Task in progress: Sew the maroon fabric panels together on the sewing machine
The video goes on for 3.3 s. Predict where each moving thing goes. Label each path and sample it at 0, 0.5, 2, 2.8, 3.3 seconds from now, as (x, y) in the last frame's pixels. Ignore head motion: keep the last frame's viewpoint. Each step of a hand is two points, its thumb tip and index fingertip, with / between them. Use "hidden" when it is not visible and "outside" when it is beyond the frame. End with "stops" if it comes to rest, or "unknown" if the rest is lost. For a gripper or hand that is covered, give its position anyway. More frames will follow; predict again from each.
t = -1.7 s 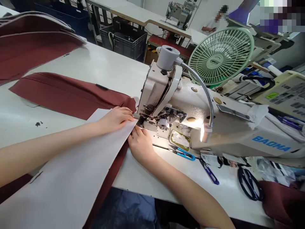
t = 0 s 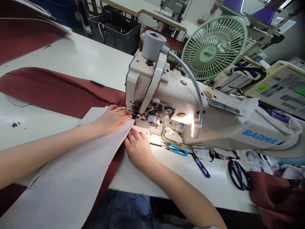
maroon U-shaped fabric assembly: (88, 97) (85, 96) (91, 84) (92, 86) (86, 83)
white-backed maroon fabric panel: (71, 173) (76, 169) (98, 144) (97, 138) (98, 142)
left hand: (126, 119)/(130, 120) (125, 124)/(132, 123) (123, 130)/(131, 128) (122, 130)/(130, 129) (122, 128)/(132, 122)
right hand: (125, 142)/(124, 139) (125, 149)/(124, 150) (125, 152)/(124, 149) (196, 162)/(191, 160) (130, 130)/(130, 127)

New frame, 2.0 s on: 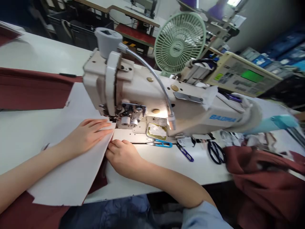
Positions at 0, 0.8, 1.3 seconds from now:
maroon U-shaped fabric assembly: (50, 91) (53, 93) (44, 91)
white-backed maroon fabric panel: (74, 156) (73, 150) (75, 154)
left hand: (103, 135)/(112, 131) (103, 135)/(111, 132) (101, 133)/(112, 124)
right hand: (109, 157)/(108, 154) (179, 149)/(175, 149) (111, 133)/(111, 130)

